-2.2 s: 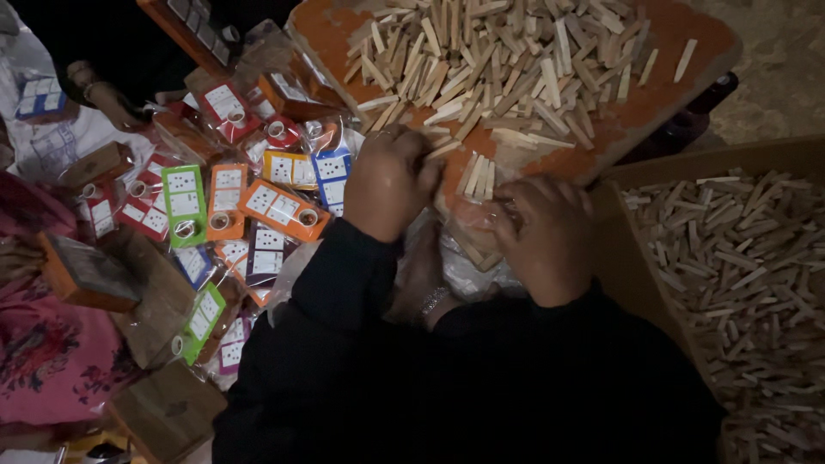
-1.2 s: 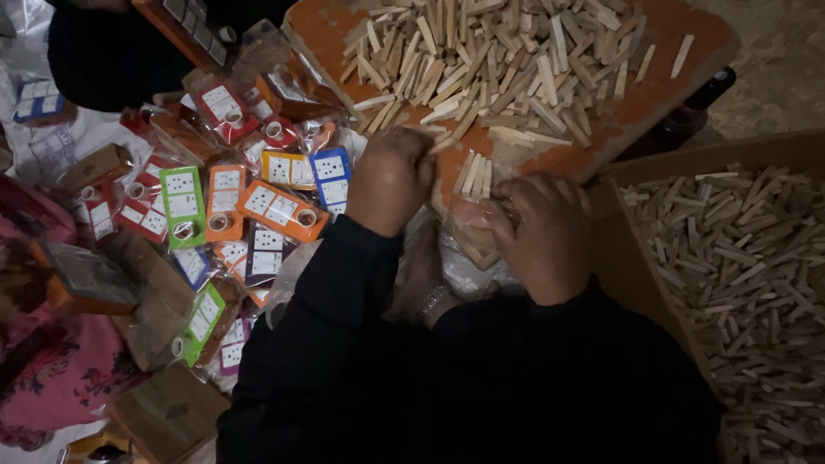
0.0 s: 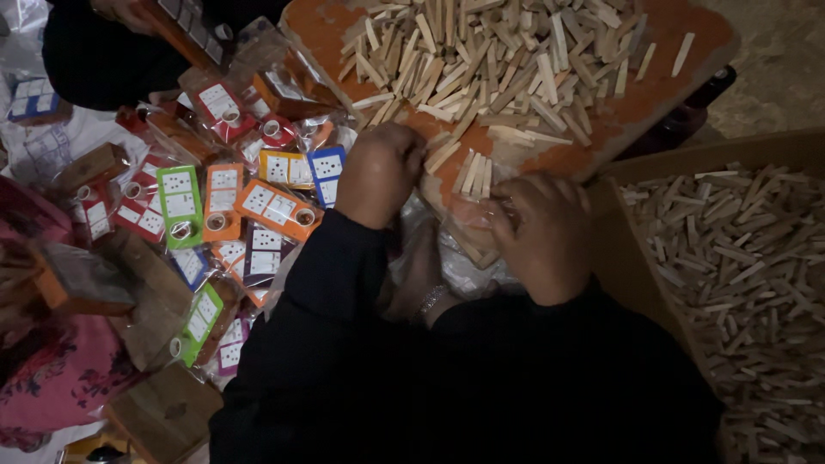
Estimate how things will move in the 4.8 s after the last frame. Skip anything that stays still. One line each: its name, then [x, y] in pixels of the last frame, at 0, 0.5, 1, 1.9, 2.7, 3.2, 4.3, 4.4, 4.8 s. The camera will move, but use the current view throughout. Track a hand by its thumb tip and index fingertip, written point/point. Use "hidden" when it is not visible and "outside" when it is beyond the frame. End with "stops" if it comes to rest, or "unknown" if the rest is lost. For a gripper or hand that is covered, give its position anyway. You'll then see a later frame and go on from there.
small bunch of wooden sticks: [441, 153] [442, 152] [440, 150] [440, 150] [438, 147] [427, 153] [463, 222] stops
left hand: [421, 150]/[416, 145] [444, 171]/[417, 155] [431, 129]/[430, 116] [408, 140]/[408, 130] [434, 165]/[421, 141] [421, 170]/[412, 146] [452, 244]/[450, 217] stops
right hand: [483, 206]/[501, 193] [483, 204]/[502, 196] [481, 206]/[501, 195] [482, 206]/[503, 195] [480, 205]/[501, 195] [482, 207]/[500, 189] [485, 220]/[493, 212] [480, 228]/[493, 221] [502, 194]/[498, 170]

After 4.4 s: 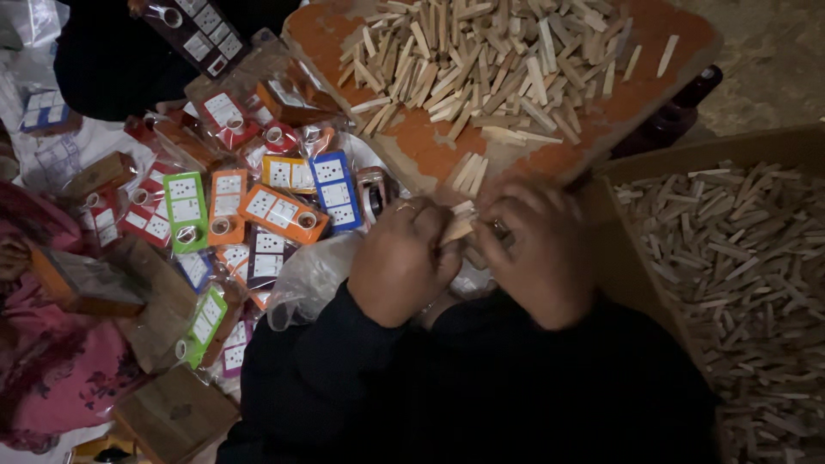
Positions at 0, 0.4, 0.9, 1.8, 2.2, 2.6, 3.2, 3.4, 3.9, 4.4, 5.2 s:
small bunch of wooden sticks: [459, 223] [457, 219] [455, 213] [461, 216] [467, 213] [465, 211] [470, 210] hidden hidden hidden hidden
left hand: [453, 244]/[447, 215] [450, 244]/[443, 215] [443, 237]/[440, 207] [450, 239]/[444, 211] [463, 237]/[454, 209] [453, 231]/[450, 211] [460, 224]/[446, 209] [462, 222]/[459, 213] [463, 222]/[460, 207] [472, 215]/[458, 210] [461, 214]/[454, 193]
right hand: [477, 227]/[489, 220] [497, 194]/[493, 170] [480, 213]/[476, 172] [478, 226]/[479, 187] [479, 230]/[476, 186] [475, 230]/[479, 183] [477, 229]/[479, 182] stops

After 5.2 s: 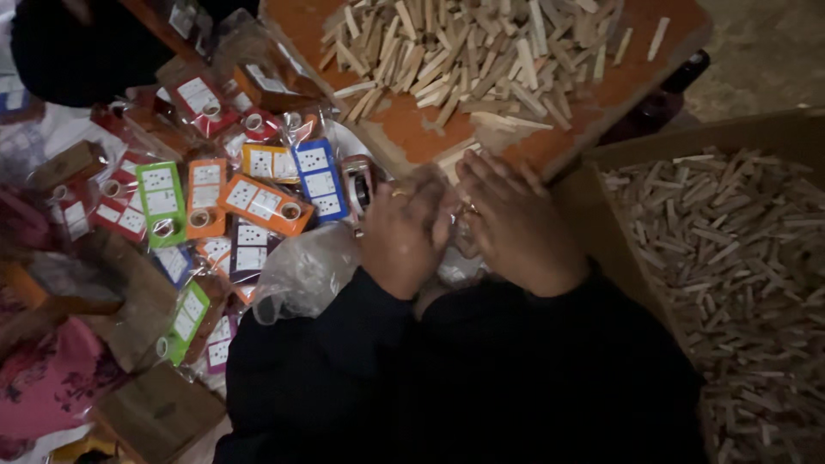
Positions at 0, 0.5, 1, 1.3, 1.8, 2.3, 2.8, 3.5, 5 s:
left hand: [450, 203]/[442, 181] [430, 195]/[431, 189] [420, 82]/[416, 72] [409, 79]/[408, 70] [407, 146]/[395, 140] [395, 54]/[389, 56] [406, 142]/[398, 136] [415, 148]/[404, 139] [411, 146]/[408, 135]

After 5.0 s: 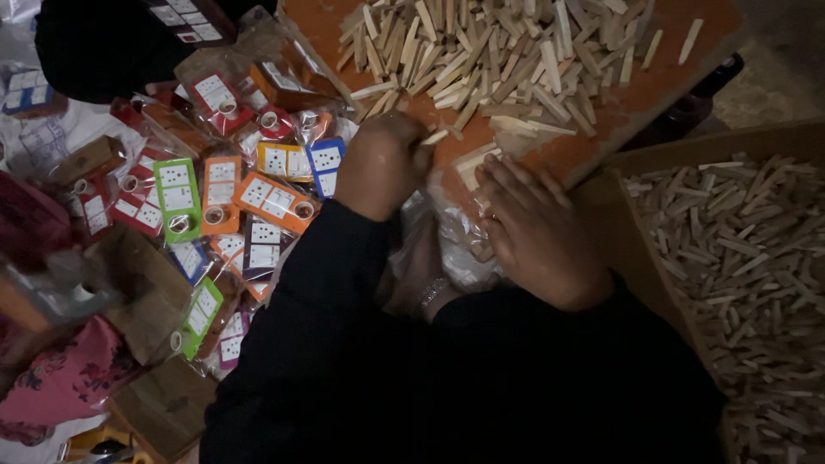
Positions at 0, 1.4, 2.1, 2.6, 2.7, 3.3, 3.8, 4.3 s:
small bunch of wooden sticks: [434, 138] [401, 157] [434, 216] [471, 223] [473, 221] [476, 218] hidden hidden
left hand: [426, 148]/[424, 137] [391, 171]/[382, 162] [424, 231]/[422, 218] [460, 240]/[458, 221] [462, 236]/[457, 217] [466, 229]/[465, 214] [464, 223]/[457, 209] [479, 220]/[476, 162]

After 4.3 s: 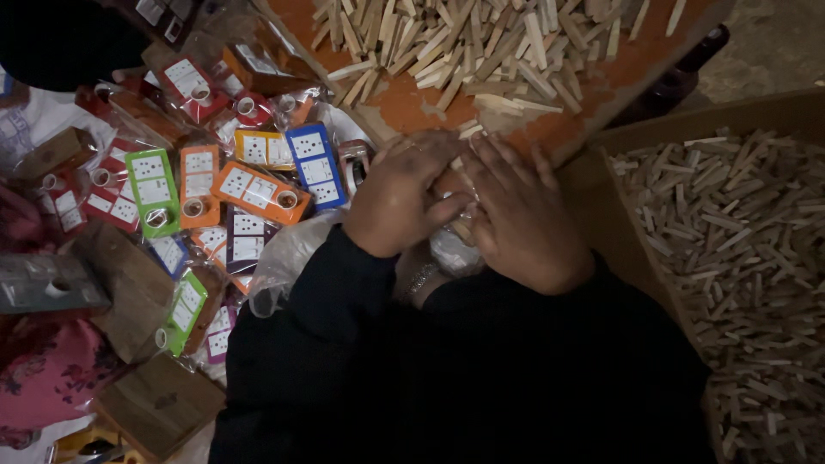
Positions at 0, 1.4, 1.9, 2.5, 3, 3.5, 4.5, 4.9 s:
small bunch of wooden sticks: hidden [413, 101] hidden hidden [414, 109] [413, 97] [409, 101] [382, 187]
left hand: [466, 203]/[462, 144] [397, 112]/[391, 106] [411, 100]/[418, 82] [433, 100]/[419, 98] [392, 92]/[383, 81] [413, 108]/[392, 103] [397, 117]/[392, 102] [371, 210]/[368, 189]

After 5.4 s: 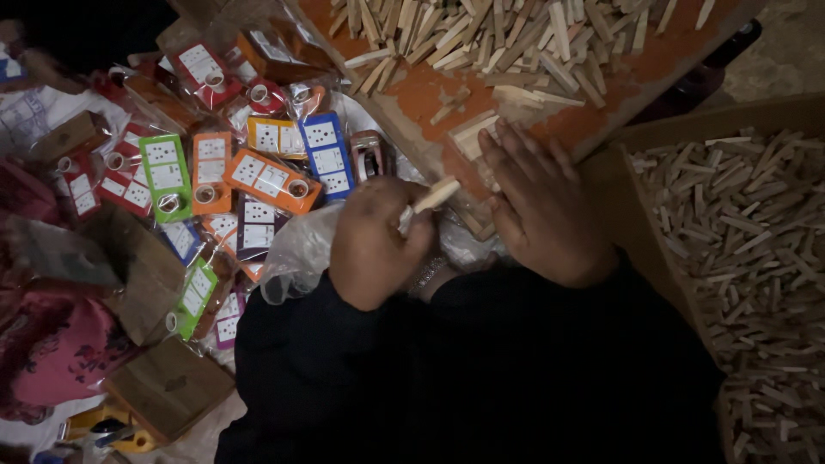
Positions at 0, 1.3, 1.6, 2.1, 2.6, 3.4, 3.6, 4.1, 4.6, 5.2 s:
small bunch of wooden sticks: [436, 195] [435, 197] [456, 203] [457, 219] [464, 206] [466, 207] [470, 204] [476, 203] [484, 205] [490, 204]
left hand: [425, 211]/[424, 193] [422, 216]/[419, 197] [441, 224]/[440, 201] [436, 236]/[445, 210] [448, 224]/[455, 198] [449, 223]/[453, 200] [453, 224]/[457, 201] [455, 219]/[462, 197] [467, 226]/[469, 201] [470, 223]/[475, 197]
right hand: [489, 195]/[487, 133] [510, 195]/[511, 172] [503, 191]/[503, 173] [503, 184]/[503, 170] [506, 183]/[505, 170] [505, 185]/[507, 171] [502, 183]/[505, 173] [502, 185]/[508, 175] [486, 224]/[517, 197] [484, 233]/[511, 215]

